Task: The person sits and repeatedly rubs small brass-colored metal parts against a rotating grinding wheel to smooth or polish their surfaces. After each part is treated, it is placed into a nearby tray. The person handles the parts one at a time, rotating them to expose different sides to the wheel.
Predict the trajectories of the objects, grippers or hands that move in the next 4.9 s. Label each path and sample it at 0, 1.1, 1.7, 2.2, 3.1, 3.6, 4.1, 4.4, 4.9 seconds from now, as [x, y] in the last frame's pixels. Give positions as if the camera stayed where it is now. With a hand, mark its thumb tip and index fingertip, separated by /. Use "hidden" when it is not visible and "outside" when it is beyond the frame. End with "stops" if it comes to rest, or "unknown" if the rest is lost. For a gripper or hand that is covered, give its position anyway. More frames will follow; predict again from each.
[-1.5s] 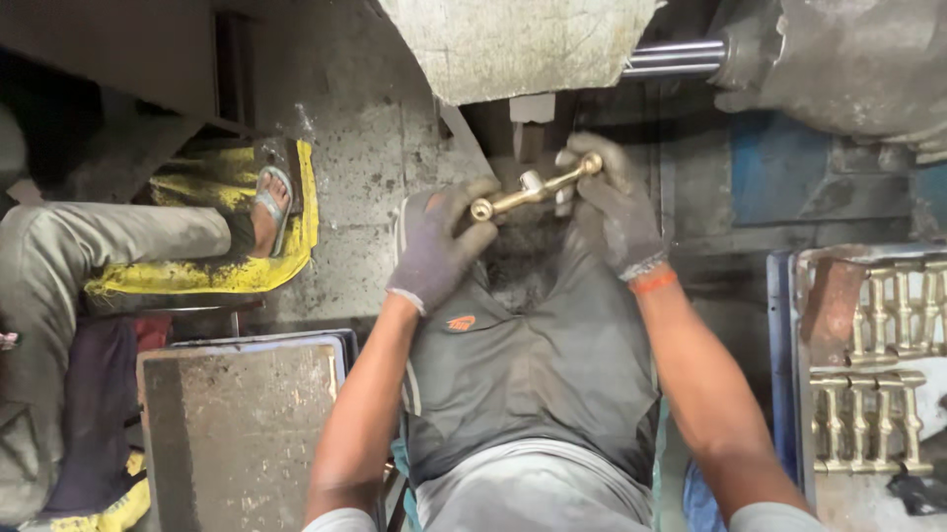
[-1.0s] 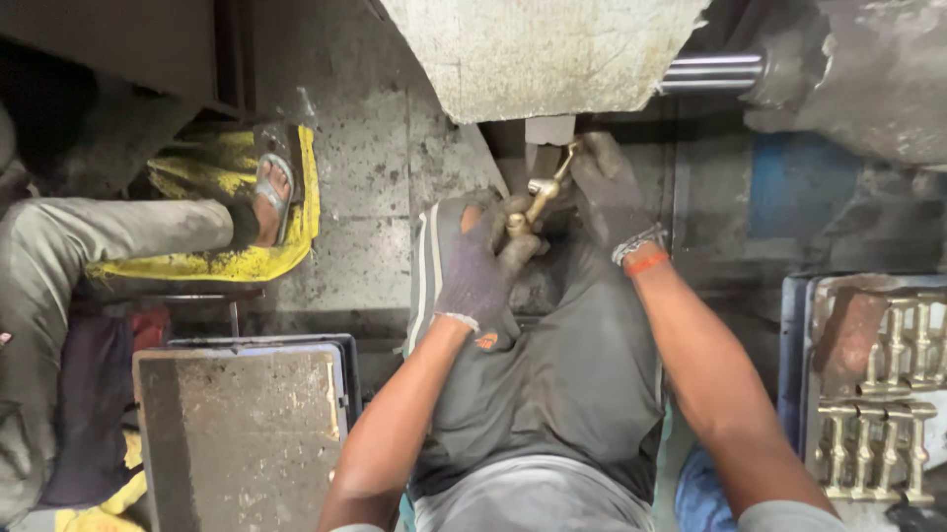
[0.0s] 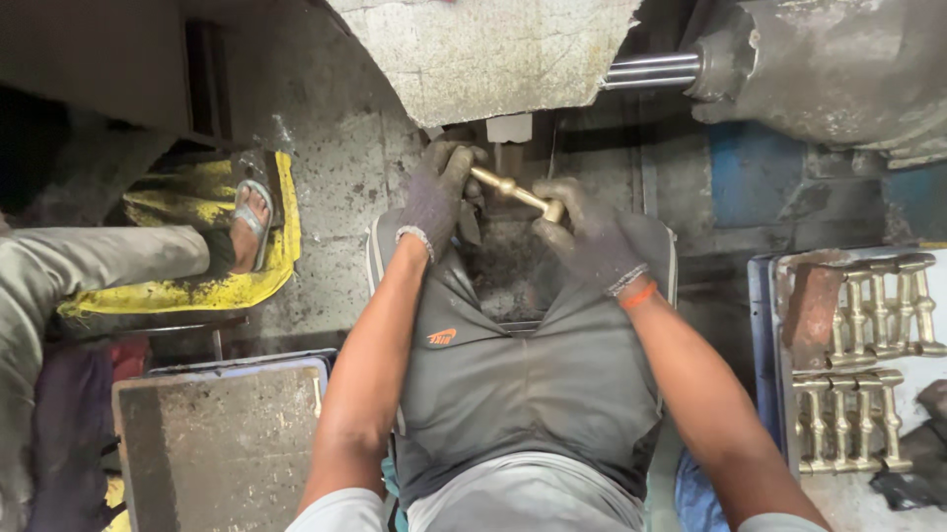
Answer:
brass faucet fitting with a central socket and two end barrels: [507, 188] [516, 204] [508, 180] [514, 182] [509, 194] [506, 179] [502, 192] [529, 214] [511, 186]
left hand: [468, 152]/[478, 154] [472, 231]/[467, 185] [470, 198]/[479, 194] [454, 168]/[473, 208] [480, 163]/[483, 153] [490, 137]/[487, 146] [467, 162]/[464, 153] [501, 273]/[490, 231] [510, 240]/[500, 202]
right hand: [539, 226]/[540, 189] [579, 181]/[566, 159] [547, 147]/[535, 145] [541, 148]/[535, 148] [498, 250]/[498, 222] [511, 221]/[485, 206] [544, 176]/[504, 213] [574, 191]/[559, 154] [535, 153]/[523, 142]

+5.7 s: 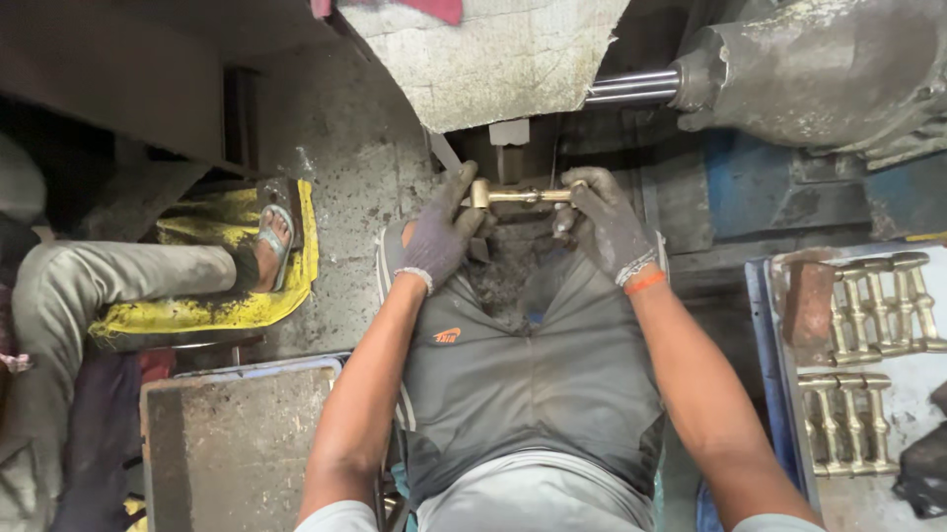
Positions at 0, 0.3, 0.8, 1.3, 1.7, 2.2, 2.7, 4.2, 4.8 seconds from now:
brass faucet fitting with a central socket and two end barrels: [530, 197] [532, 192] [528, 183] [527, 186] [535, 186] [532, 177] [531, 182] [536, 181] [542, 181]
left hand: [480, 212]/[470, 164] [486, 208]/[476, 167] [479, 170]/[485, 190] [477, 162]/[488, 195] [488, 207]/[477, 165] [482, 169]/[488, 194] [479, 164]/[496, 201] [481, 162]/[500, 185] [492, 185]/[490, 183]
right hand: [576, 190]/[568, 181] [563, 187]/[563, 176] [553, 174]/[557, 170] [550, 176]/[551, 173] [562, 177]/[561, 174] [558, 164]/[559, 160] [563, 170]/[565, 165] [566, 172]/[570, 169] [571, 172]/[575, 166]

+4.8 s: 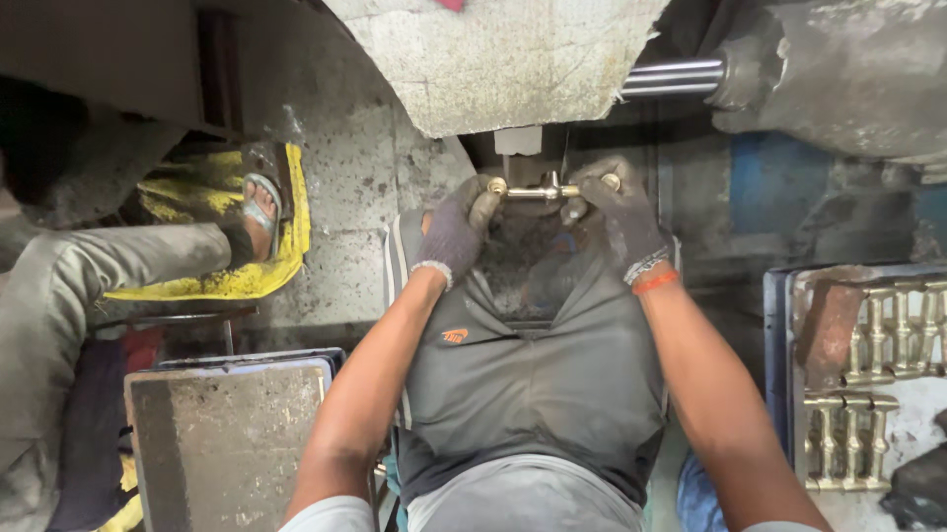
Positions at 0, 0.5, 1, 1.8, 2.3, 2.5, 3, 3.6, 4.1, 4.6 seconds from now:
brass faucet fitting with a central socket and two end barrels: [552, 191] [543, 192] [565, 307] [542, 192] [539, 185] [541, 183] [555, 215] [548, 192] [548, 195] [552, 209]
left hand: [496, 194]/[495, 188] [490, 175]/[500, 207] [498, 276]/[497, 226] [488, 211]/[483, 161] [483, 170]/[482, 176] [478, 171]/[479, 193] [492, 236]/[489, 187] [494, 186]/[499, 191] [494, 172]/[510, 207] [494, 224]/[490, 182]
right hand: [586, 183]/[591, 175] [572, 176]/[578, 173] [569, 339]/[555, 281] [581, 185]/[583, 176] [574, 170]/[578, 170] [574, 168]/[577, 171] [586, 205]/[588, 202] [577, 182]/[582, 177] [581, 181]/[584, 177] [588, 200]/[591, 195]

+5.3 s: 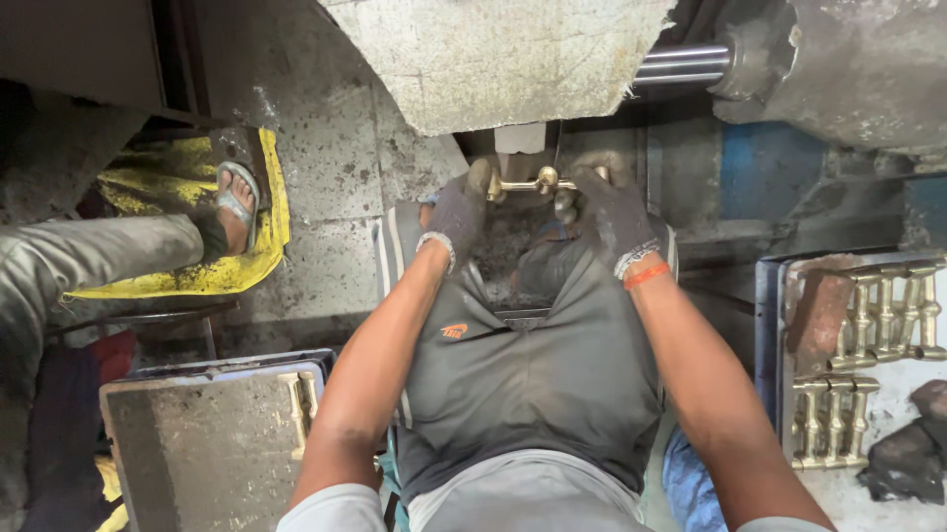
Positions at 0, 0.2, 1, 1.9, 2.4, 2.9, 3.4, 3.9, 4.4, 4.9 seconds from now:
brass faucet fitting with a central socket and two end barrels: [546, 183] [538, 179] [546, 190] [523, 252] [513, 275] [508, 227] [515, 229] [511, 243] [511, 223] [534, 272]
left hand: [483, 166]/[496, 187] [479, 159]/[497, 181] [493, 195]/[490, 180] [489, 219]/[490, 217] [495, 246]/[506, 224] [492, 197]/[508, 196] [502, 198]/[520, 201] [504, 206]/[514, 195] [500, 193]/[518, 197] [518, 232]/[543, 213]
right hand: [579, 175]/[584, 168] [572, 169]/[580, 166] [581, 183]/[590, 175] [544, 274]/[545, 237] [495, 294]/[499, 279] [492, 225]/[491, 229] [497, 246]/[499, 240] [496, 260]/[498, 227] [501, 211]/[500, 214] [525, 292]/[514, 290]

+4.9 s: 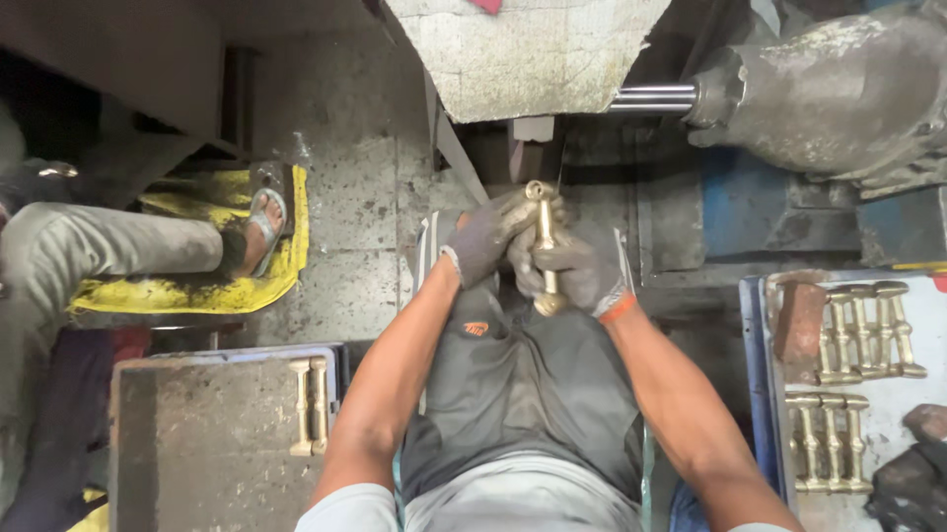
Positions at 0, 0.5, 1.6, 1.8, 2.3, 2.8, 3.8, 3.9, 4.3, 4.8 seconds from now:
brass faucet fitting with a central socket and two end barrels: [546, 245] [524, 249] [518, 240] [518, 241] [521, 215] [521, 244] [525, 236] [523, 236] [516, 214] [517, 233]
left hand: [534, 211]/[553, 202] [533, 209]/[540, 203] [511, 203]/[520, 195] [509, 204]/[518, 196] [511, 194]/[523, 197] [526, 210]/[538, 201] [512, 209]/[521, 203] [514, 203]/[509, 193] [503, 201]/[513, 204] [516, 198]/[522, 186]
right hand: [539, 254]/[529, 257] [510, 268]/[501, 237] [505, 261]/[494, 231] [508, 263]/[497, 226] [512, 223]/[514, 231] [502, 254]/[505, 221] [507, 248]/[514, 221] [506, 247]/[503, 212] [500, 210]/[499, 215] [502, 242]/[517, 203]

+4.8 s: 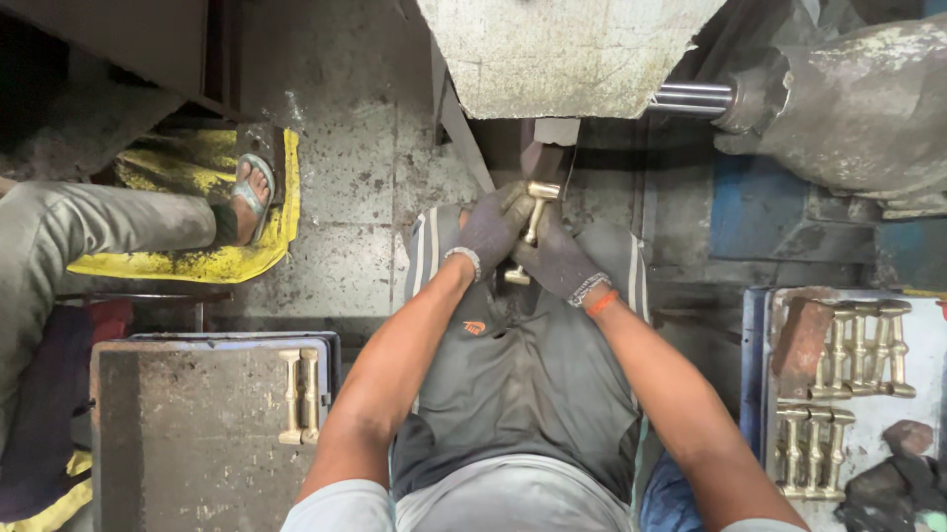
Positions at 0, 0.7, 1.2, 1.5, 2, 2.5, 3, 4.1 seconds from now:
brass faucet fitting with a central socket and two end barrels: [530, 235] [533, 219] [547, 234] [547, 286] [539, 230] [533, 211] [533, 236] [529, 232]
left hand: [532, 198]/[538, 184] [521, 196]/[528, 203] [541, 194]/[545, 178] [566, 255]/[563, 230] [529, 194]/[545, 201] [523, 187]/[535, 197] [526, 196]/[537, 187] [526, 190]/[540, 181]
right hand: [512, 244]/[532, 201] [521, 214]/[520, 205] [523, 246]/[523, 221] [527, 312]/[519, 294] [520, 247]/[517, 238] [521, 207]/[521, 211] [512, 252]/[508, 220] [517, 248]/[513, 221]

